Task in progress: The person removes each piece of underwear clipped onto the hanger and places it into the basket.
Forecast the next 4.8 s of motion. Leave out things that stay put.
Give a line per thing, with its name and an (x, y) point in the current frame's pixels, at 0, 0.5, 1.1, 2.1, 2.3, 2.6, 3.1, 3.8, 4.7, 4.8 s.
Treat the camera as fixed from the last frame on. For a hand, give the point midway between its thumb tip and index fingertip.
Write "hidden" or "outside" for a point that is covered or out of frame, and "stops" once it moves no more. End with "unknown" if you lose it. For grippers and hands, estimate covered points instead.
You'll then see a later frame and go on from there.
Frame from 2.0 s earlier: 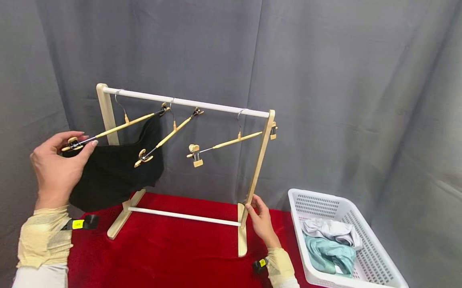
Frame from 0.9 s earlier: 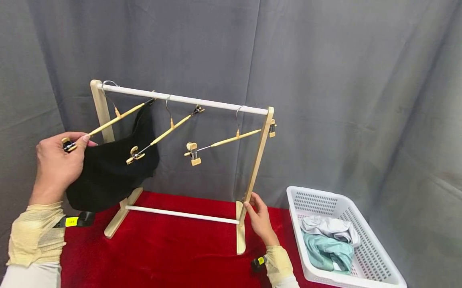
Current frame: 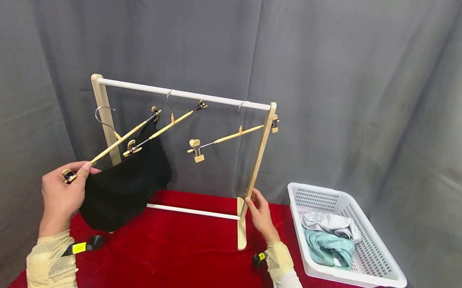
wooden clip hanger: (120, 141) (159, 175) (198, 190) (216, 197) (217, 197) (219, 198) (223, 198) (225, 200) stops
black underwear: (126, 184) (151, 208) (181, 218) (203, 224) (205, 226) (207, 227) (215, 230) (218, 234) (212, 238) (212, 238)
left hand: (101, 165) (134, 191) (169, 197) (184, 199) (185, 199) (187, 200) (192, 199) (195, 199) stops
right hand: (247, 192) (247, 192) (246, 193) (262, 190) (263, 192) (265, 192) (270, 192) stops

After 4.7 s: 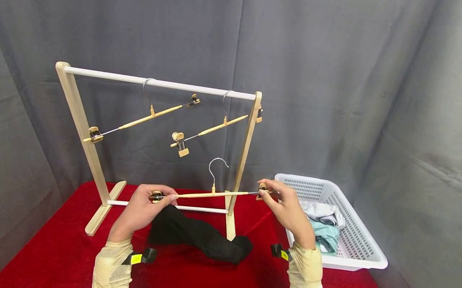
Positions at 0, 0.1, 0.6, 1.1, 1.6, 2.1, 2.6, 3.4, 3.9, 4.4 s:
wooden clip hanger: (214, 194) (215, 195) (219, 199) (217, 199) (221, 196) stops
black underwear: (198, 234) (198, 234) (200, 236) (199, 236) (199, 236) (200, 238) (200, 237) (199, 239) (199, 238) (198, 252)
right hand: (258, 186) (258, 187) (251, 196) (249, 202) (251, 197) stops

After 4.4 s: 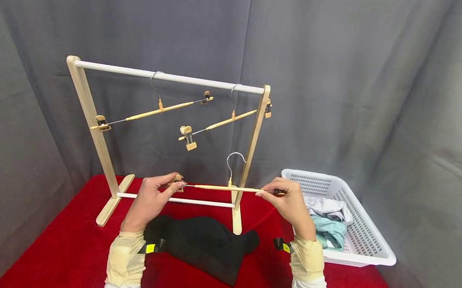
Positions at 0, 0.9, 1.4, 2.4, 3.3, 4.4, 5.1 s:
wooden clip hanger: (230, 188) (226, 191) (225, 193) (216, 187) (217, 187) (211, 184) (210, 184)
black underwear: (204, 244) (204, 244) (204, 244) (204, 244) (198, 243) (221, 227) (227, 215)
left hand: (188, 180) (195, 181) (199, 195) (192, 191) (192, 191) (186, 190) (186, 190)
right hand: (259, 191) (257, 193) (256, 193) (216, 213) (203, 242) (222, 207) (232, 209)

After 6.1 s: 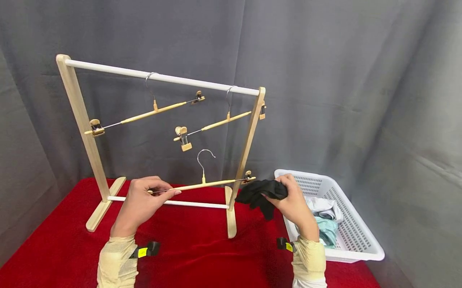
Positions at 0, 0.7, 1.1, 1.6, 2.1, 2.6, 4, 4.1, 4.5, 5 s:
wooden clip hanger: (204, 185) (203, 184) (205, 185) (206, 186) (207, 186) (207, 186) (208, 187) (209, 190) (194, 193) (165, 204)
black underwear: (261, 194) (306, 190) (315, 195) (314, 199) (309, 214) (308, 218) (319, 231) stops
left hand: (181, 190) (181, 190) (182, 190) (184, 191) (184, 191) (185, 191) (184, 190) (185, 192) (168, 195) (137, 208)
right hand: (267, 190) (310, 185) (316, 189) (314, 192) (308, 200) (304, 202) (301, 199) (300, 192) (275, 182) (246, 167)

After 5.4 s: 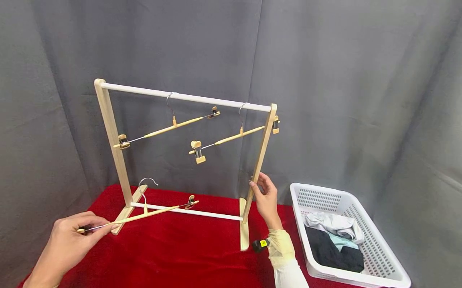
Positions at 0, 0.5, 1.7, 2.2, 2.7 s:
wooden clip hanger: (146, 214) (121, 189) (127, 122) (136, 115) (141, 120)
left hand: (118, 222) (96, 200) (109, 142) (119, 132) (121, 136)

